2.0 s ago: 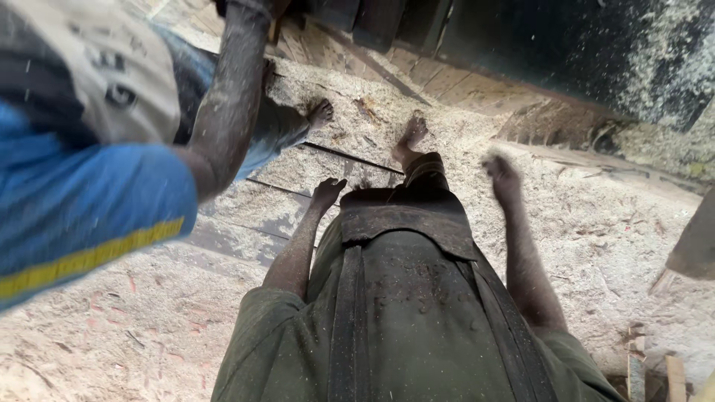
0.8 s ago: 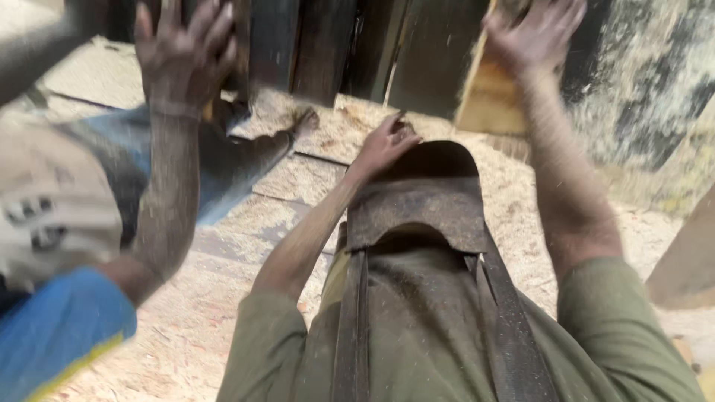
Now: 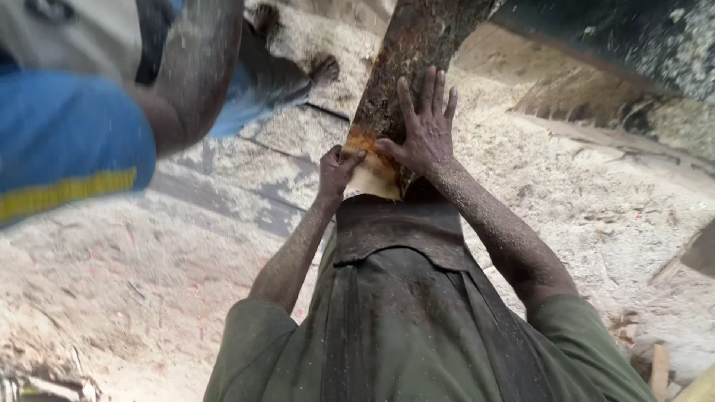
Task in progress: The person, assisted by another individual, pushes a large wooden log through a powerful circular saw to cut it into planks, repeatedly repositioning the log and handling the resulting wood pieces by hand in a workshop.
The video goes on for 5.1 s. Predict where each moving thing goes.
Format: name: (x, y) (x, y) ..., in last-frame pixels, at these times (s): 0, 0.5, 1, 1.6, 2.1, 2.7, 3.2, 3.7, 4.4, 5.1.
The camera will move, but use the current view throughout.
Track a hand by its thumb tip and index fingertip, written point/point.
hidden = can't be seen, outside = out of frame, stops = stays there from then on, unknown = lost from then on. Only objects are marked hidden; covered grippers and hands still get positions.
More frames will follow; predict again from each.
narrow bark-covered wood slab with orange cut end: (408, 89) outside outside hidden hidden hidden hidden hidden hidden hidden
wide brown log slab: (703, 248) (703, 248) (703, 248) outside (671, 83) (565, 110) (483, 218) (389, 282) (349, 346) (353, 359)
left hand: (363, 154)/(358, 154) (415, 26)/(387, 38) outside (459, 202)/(448, 191) (585, 130)/(558, 78) (523, 86)/(489, 77) (411, 264)/(401, 237) (340, 290)/(339, 275) (304, 378)/(298, 359) (307, 388)/(302, 361)
right hand: (374, 146)/(406, 81) outside outside outside (601, 210)/(586, 201) (603, 129)/(586, 120) (479, 265)/(478, 258) (412, 306)/(412, 284) (363, 379)/(365, 367) (367, 395)/(369, 379)

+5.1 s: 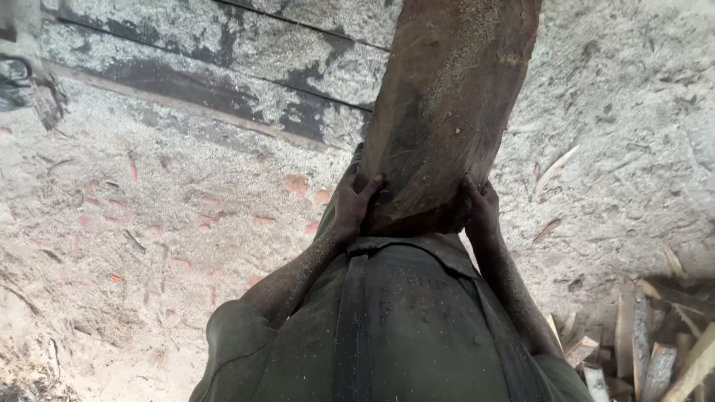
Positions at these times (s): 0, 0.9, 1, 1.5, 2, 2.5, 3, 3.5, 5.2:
wide brown log slab: (447, 117) outside outside outside outside outside outside outside hidden
left hand: (380, 180)/(362, 176) (413, 54)/(393, 70) (416, 50)/(394, 66) outside/(416, 1) outside outside outside outside outside
right hand: (469, 181)/(465, 175) (517, 43)/(506, 53) (519, 39)/(508, 47) outside outside outside outside outside outside

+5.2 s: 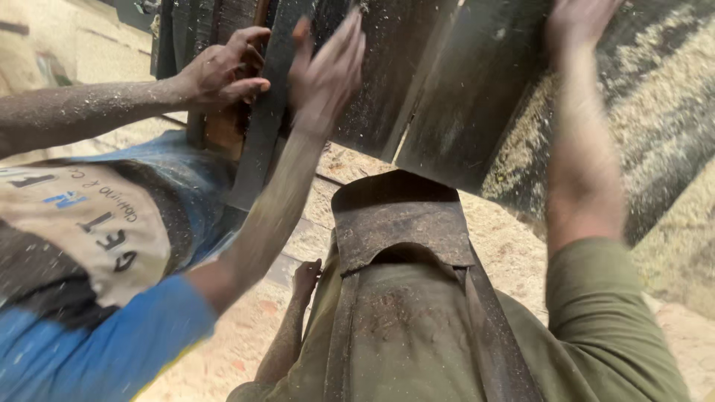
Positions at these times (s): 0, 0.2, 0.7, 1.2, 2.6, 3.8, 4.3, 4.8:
wide brown log slab: hidden hidden hidden hidden (411, 263) (401, 270) (372, 326) (343, 377)
left hand: (322, 257)/(321, 264) (322, 245)/(320, 250) (307, 256)/(304, 257) (336, 223)/(334, 225) (377, 266)/(373, 247) (368, 307)/(363, 270) (332, 368)/(333, 341) outside/(305, 392)
right hand: outside (494, 140)/(524, 118) (460, 262)/(498, 250) unknown

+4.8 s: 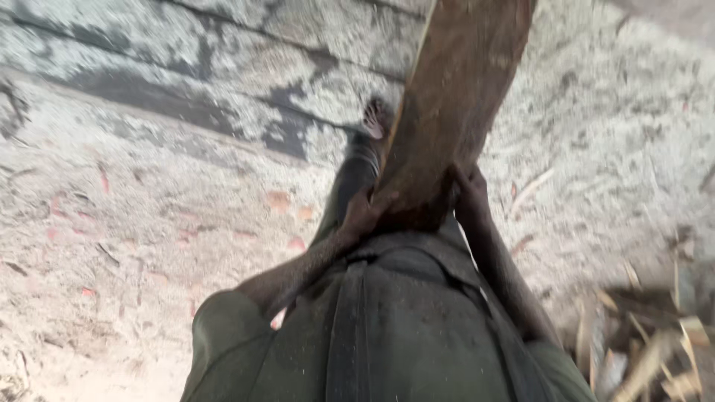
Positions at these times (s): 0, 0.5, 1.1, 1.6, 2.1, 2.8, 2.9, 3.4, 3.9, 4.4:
wide brown log slab: (452, 112) (460, 66) (475, 32) outside outside outside outside outside outside outside
left hand: (393, 196)/(379, 186) (399, 160)/(381, 153) (412, 131)/(390, 132) (425, 100)/(399, 101) (441, 54)/(419, 64) outside outside outside outside outside
right hand: (452, 166)/(450, 161) (461, 125)/(455, 127) (476, 95)/(469, 103) (490, 59)/(481, 69) (509, 14)/(497, 27) outside outside outside outside outside

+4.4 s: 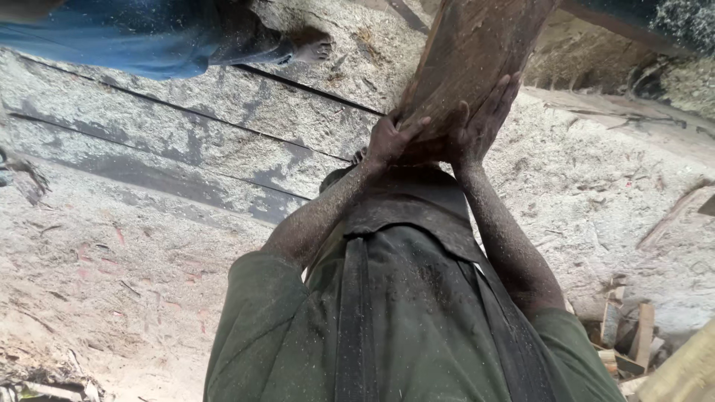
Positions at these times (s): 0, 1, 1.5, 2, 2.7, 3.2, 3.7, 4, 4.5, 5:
wide brown log slab: (471, 73) outside outside outside outside outside hidden hidden hidden outside
right hand: (464, 103)/(507, 79) outside outside outside outside outside outside outside outside outside

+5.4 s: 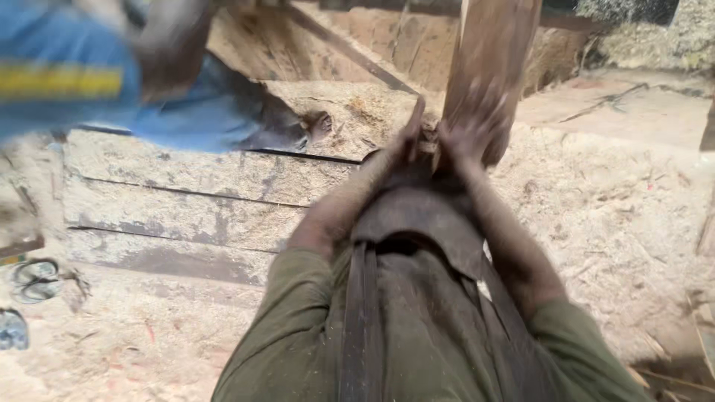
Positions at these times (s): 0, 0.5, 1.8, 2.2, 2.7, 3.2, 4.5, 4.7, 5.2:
wide brown log slab: (489, 78) (410, 248) (361, 362) (361, 341) (360, 310) (364, 274) (379, 156) (384, 126) (397, 32)
left hand: (439, 121)/(422, 104) (377, 305)/(373, 290) outside (336, 399)/(334, 387) (333, 372)/(333, 360) (338, 343)/(335, 330) (349, 232)/(346, 227) (353, 199)/(350, 197) (367, 103)/(353, 107)
right hand: (441, 110)/(481, 79) (408, 268)/(428, 243) (360, 389)/(383, 355) (356, 380)/(378, 342) (356, 343)/(382, 309) (359, 308)/(385, 274) (377, 178)/(408, 148) (376, 151)/(419, 110) (387, 71)/(424, 17)

